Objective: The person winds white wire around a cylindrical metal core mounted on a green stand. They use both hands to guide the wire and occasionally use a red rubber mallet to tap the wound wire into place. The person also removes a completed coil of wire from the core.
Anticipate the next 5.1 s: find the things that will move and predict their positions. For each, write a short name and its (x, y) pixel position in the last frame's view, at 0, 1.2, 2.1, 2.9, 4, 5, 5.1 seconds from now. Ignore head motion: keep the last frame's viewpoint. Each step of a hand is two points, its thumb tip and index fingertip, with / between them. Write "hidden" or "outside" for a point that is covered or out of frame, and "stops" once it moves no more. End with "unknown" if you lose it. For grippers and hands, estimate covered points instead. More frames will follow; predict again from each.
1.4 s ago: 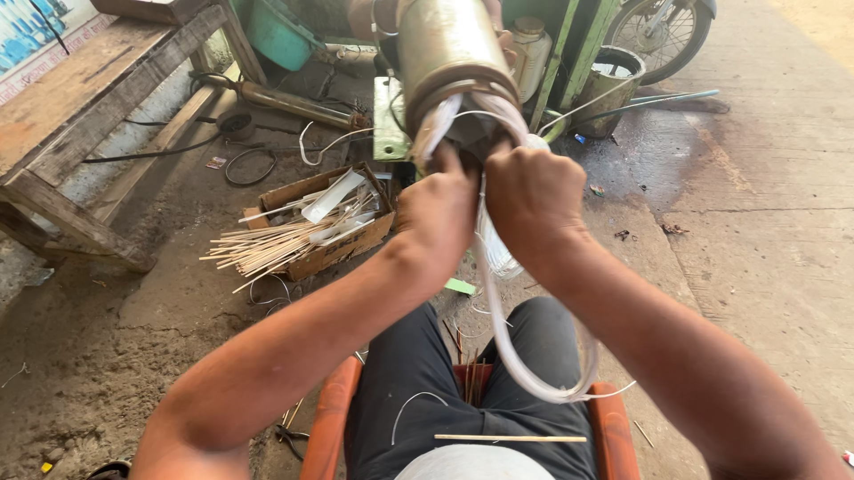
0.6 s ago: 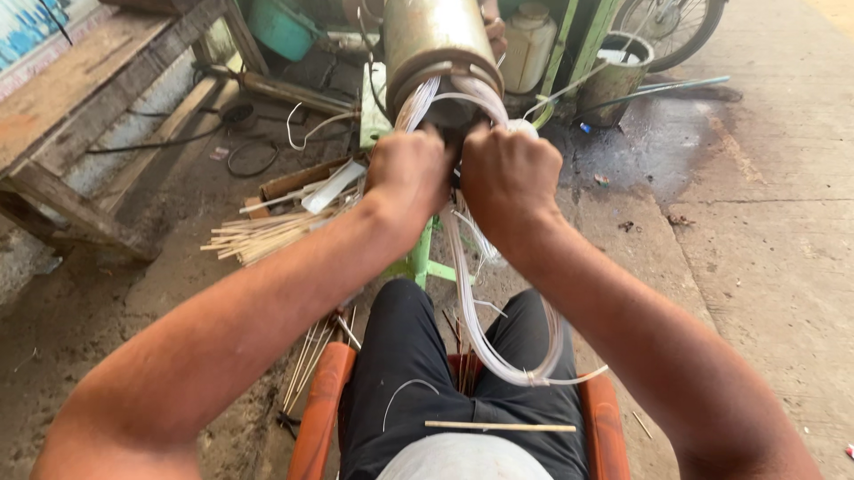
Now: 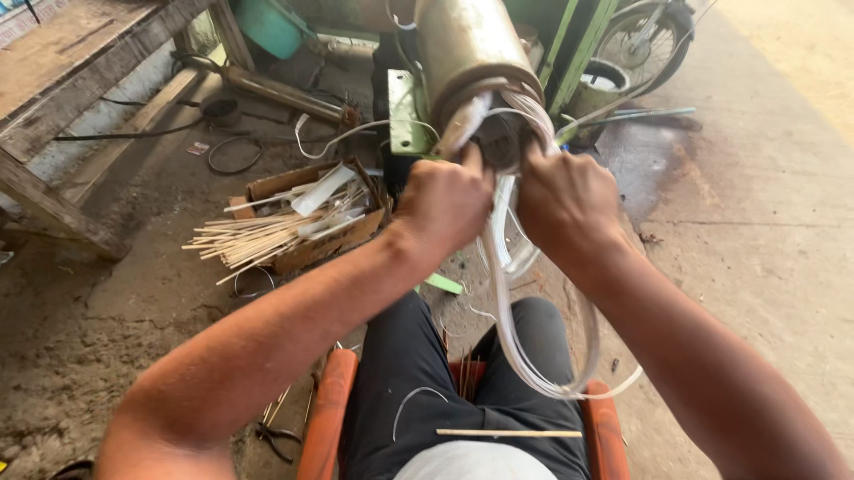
white wire winding coil: (540, 307) (564, 287) (530, 245) (504, 242) (507, 197) (495, 171) (495, 175)
left hand: (472, 189)/(459, 177) (482, 183)/(454, 180) (464, 180)/(470, 158) (453, 166)/(429, 150) (457, 153)/(452, 149) (456, 150)/(451, 150) (455, 157)/(449, 163)
right hand: (543, 171)/(540, 143) (566, 191)/(547, 146) (532, 237)/(539, 218) (523, 167)/(513, 129) (526, 155)/(518, 132) (552, 172)/(538, 137) (533, 159)/(533, 158)

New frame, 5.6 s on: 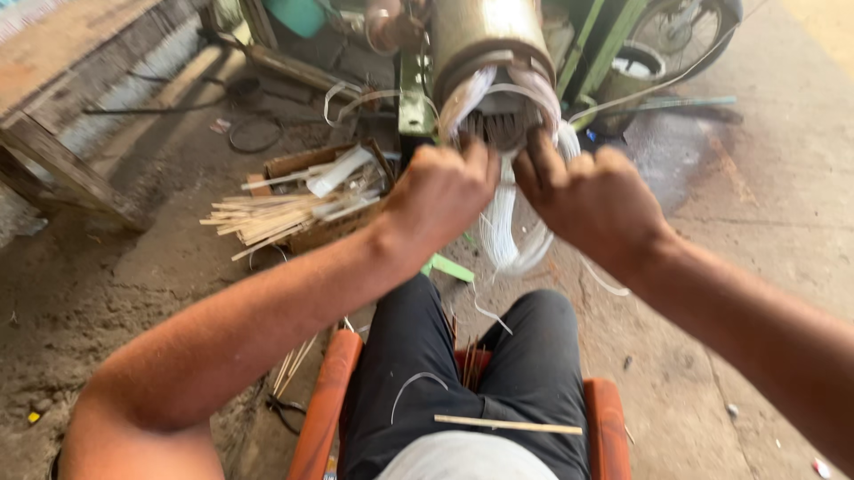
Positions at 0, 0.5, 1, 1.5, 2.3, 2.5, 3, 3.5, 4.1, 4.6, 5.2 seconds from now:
cylindrical metal motor stator: (491, 48) (491, 48) (491, 48) (491, 48) (484, 70) (446, 64) (489, 50) (504, 42) stops
white wire winding coil: (504, 163) (511, 162) (505, 179) (506, 173) (376, 107) (331, 62) (522, 145) (503, 153) (504, 169) (484, 152) (498, 140)
green swivel stand: (416, 96) (416, 96) (416, 96) (416, 96) (514, 140) (460, 148) (462, 137) (472, 198) stops
left hand: (470, 165)/(458, 149) (467, 192)/(487, 151) (489, 197)/(491, 165) (536, 195)/(520, 168) (390, 132)/(377, 116) (330, 79)/(323, 59) (291, 83)/(281, 73) (488, 157)/(474, 133) (505, 162)/(495, 152) (462, 109)/(454, 76) (478, 174)/(486, 144)
right hand: (553, 163)/(525, 133) (519, 198)/(518, 148) (521, 185)/(520, 149) (555, 225)/(573, 173) (611, 332)/(615, 320) (606, 313)/(611, 298) (548, 158)/(532, 130) (517, 175)/(522, 129) (540, 169)/(533, 139) (529, 159)/(525, 140) (488, 167)/(505, 151)

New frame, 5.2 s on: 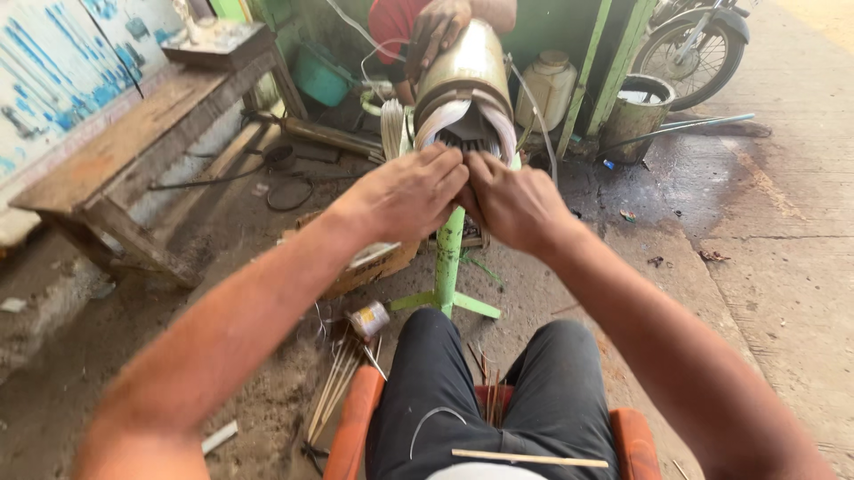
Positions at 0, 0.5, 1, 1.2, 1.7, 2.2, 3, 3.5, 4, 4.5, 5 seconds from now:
cylindrical metal motor stator: (464, 80) (464, 80) (464, 80) (464, 80) (464, 80) (464, 80) (435, 84) (435, 86) (418, 105) (408, 99) (408, 99)
white wire winding coil: (467, 163) (459, 140) (469, 177) (462, 175) (462, 177) (461, 173) (445, 173) (528, 132) (528, 132) (483, 189) (479, 194)
spare white wire coil: (394, 131) (394, 131) (394, 131) (394, 131) (394, 131) (394, 131) (394, 131) (355, 183) (423, 224) stops
green swivel stand: (451, 233) (451, 233) (451, 233) (451, 233) (451, 233) (451, 233) (451, 233) (414, 158) (394, 214) (366, 144) (366, 144)
left hand: (448, 196)/(453, 168) (432, 153)/(439, 136) (429, 178)/(449, 167) (426, 178)/(437, 172) (430, 182)/(444, 163) (439, 181)/(443, 158) (337, 91)/(325, 82) (370, 184)/(353, 165) (592, 379)/(601, 322) (481, 225)/(450, 185) (442, 201)/(451, 184)
right hand: (459, 188)/(477, 172) (474, 159)/(482, 127) (470, 177)/(463, 165) (471, 189)/(463, 171) (467, 189)/(465, 177) (459, 200)/(470, 161) (446, 202)/(457, 163) (553, 132)/(541, 128) (538, 158)/(550, 157) (461, 239)/(468, 189) (469, 209)/(469, 182)

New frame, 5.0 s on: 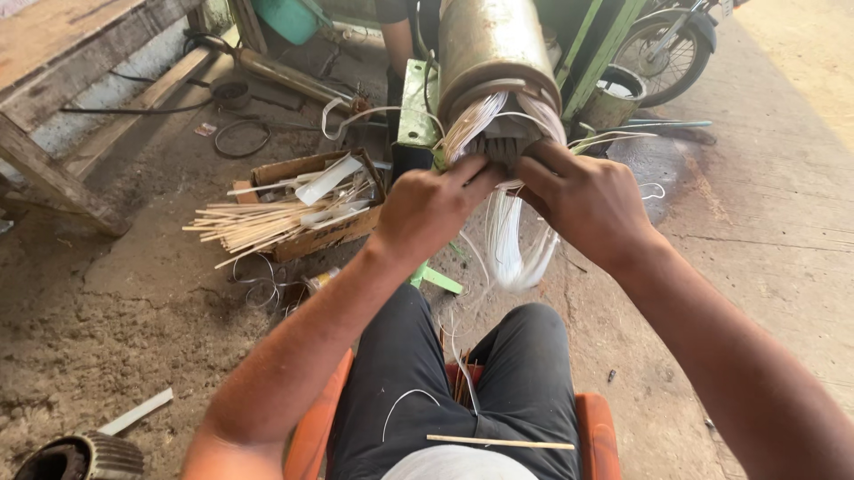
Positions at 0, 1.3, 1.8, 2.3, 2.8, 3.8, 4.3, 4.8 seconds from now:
white wire winding coil: (507, 180) (493, 181) (498, 186) (525, 167) (520, 168) (514, 162) stops
thin brown wedge stick: hidden hidden hidden hidden (468, 373) (496, 348) (521, 367) (519, 359)
left hand: (483, 184)/(495, 168) (466, 168)/(464, 153) (473, 176)/(477, 163) (481, 182)/(492, 161) (488, 186)/(494, 162) (485, 360)/(487, 320) (501, 360)/(495, 357) (501, 339)/(500, 331)
right hand: (516, 197)/(521, 168) (529, 187)/(509, 167) (525, 184)/(516, 170) (502, 332)/(520, 313) (467, 365)/(470, 359) (493, 347)/(498, 340) (553, 359)/(565, 349) (550, 380)/(542, 367)

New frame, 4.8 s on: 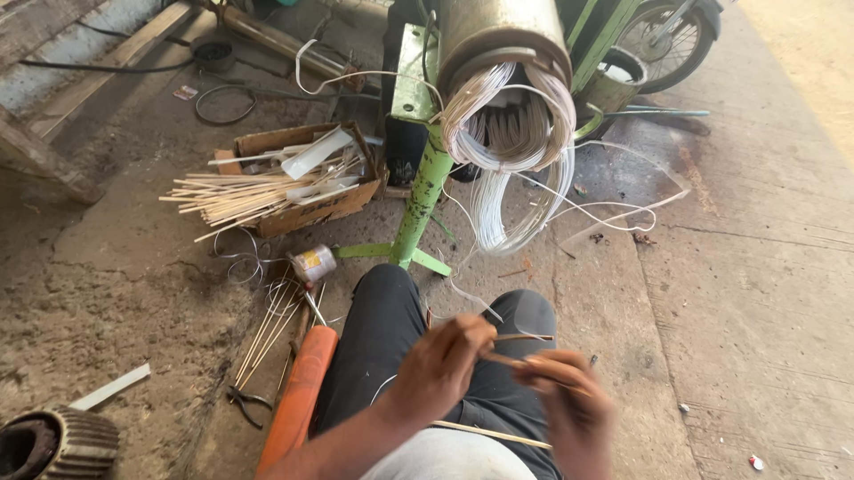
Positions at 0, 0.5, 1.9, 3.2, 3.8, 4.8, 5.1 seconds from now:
white wire winding coil: (514, 149) (528, 158) (535, 146) (524, 146) (537, 163) (527, 145) (522, 148)
thin brown wedge stick: (510, 360) (660, 232) (549, 134) (550, 119) hidden hidden hidden
thin brown wedge stick: (518, 337) (576, 159) (552, 192) (550, 195) (565, 198) (561, 134) (551, 128)
left hand: (493, 340)/(492, 332) (587, 169)/(521, 107) (517, 195)/(522, 138) (511, 194)/(523, 140) (522, 223)/(543, 167) (481, 137)/(502, 124) (470, 142)/(505, 121)
right hand: (541, 382)/(534, 369) (712, 302)/(719, 295) (575, 164)/(553, 160) (579, 158)/(551, 99) (579, 224)/(585, 200) (568, 156)/(586, 175) (563, 151)/(576, 171)

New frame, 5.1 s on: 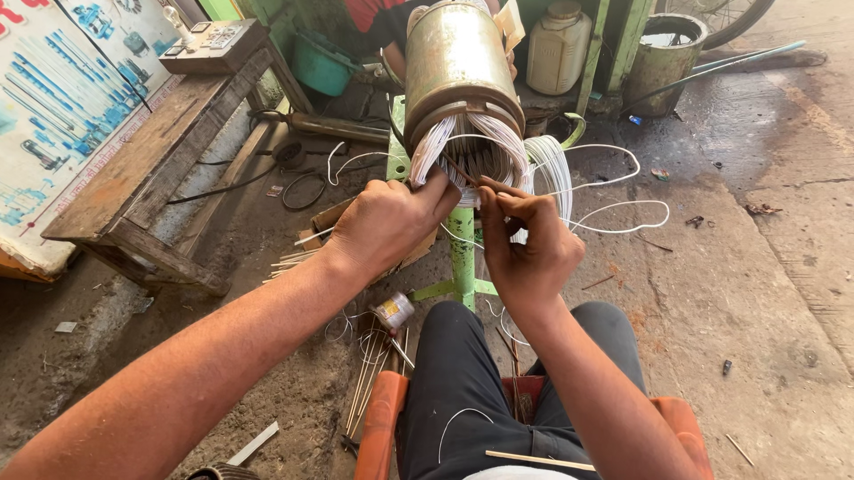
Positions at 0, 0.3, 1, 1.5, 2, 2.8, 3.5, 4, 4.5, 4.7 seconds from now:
white wire winding coil: (470, 189) (472, 190) (491, 182) hidden hidden hidden hidden hidden hidden hidden
thin brown wedge stick: (464, 176) (464, 177) (448, 173) hidden hidden hidden hidden hidden hidden hidden
left hand: (419, 198)/(444, 170) (420, 201)/(441, 175) (446, 144)/(433, 87) (441, 145)/(429, 95) (435, 141)/(430, 94) (431, 130)/(419, 108) (437, 127)/(425, 108) (434, 130)/(424, 107) (437, 129)/(426, 110) (429, 169)/(418, 130)
right hand: (485, 193)/(503, 210) (472, 194)/(488, 211) (439, 202)/(449, 196) (441, 171)/(451, 170) (447, 164)/(448, 163) (445, 151)/(443, 158) (444, 157)/(446, 147) (438, 153)/(441, 137) (428, 143)/(440, 129) (476, 209)/(452, 184)

